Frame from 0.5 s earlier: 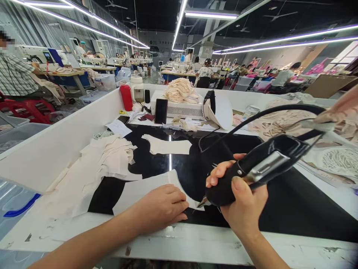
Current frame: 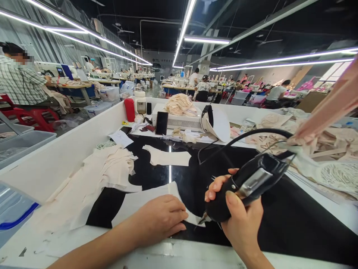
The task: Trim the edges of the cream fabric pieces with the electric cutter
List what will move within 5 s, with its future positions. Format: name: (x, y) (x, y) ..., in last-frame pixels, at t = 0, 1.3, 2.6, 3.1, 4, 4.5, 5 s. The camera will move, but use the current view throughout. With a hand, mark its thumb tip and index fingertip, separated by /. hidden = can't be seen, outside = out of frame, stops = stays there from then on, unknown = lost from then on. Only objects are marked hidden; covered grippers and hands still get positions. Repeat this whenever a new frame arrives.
black electric cutter: (247, 185) (251, 165) (231, 167) (230, 171) (229, 175) (226, 173) (235, 173)
cream fabric piece: (150, 205) (173, 214) (170, 218) (167, 218) (169, 221) (165, 230) (160, 232)
left hand: (187, 226)/(188, 219) (185, 211)/(194, 198) (188, 224)/(191, 205) (187, 226)/(194, 204) (180, 209)/(188, 199) (166, 214)/(177, 220) (154, 201)/(168, 206)
right hand: (224, 186)/(230, 173) (231, 166)/(236, 160) (211, 169)/(219, 168) (210, 176)/(219, 165) (210, 179)/(214, 174) (209, 178)/(211, 174) (213, 175)/(220, 164)

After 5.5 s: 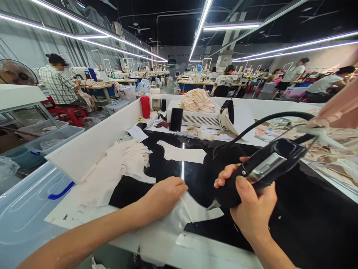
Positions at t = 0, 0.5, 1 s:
black electric cutter: (258, 170) (272, 179) (230, 152)
left hand: (175, 191)/(185, 193) (176, 197)/(186, 198) (179, 199)/(186, 198)
right hand: (232, 172)/(241, 162) (241, 181)/(250, 169) (210, 155)/(218, 149)

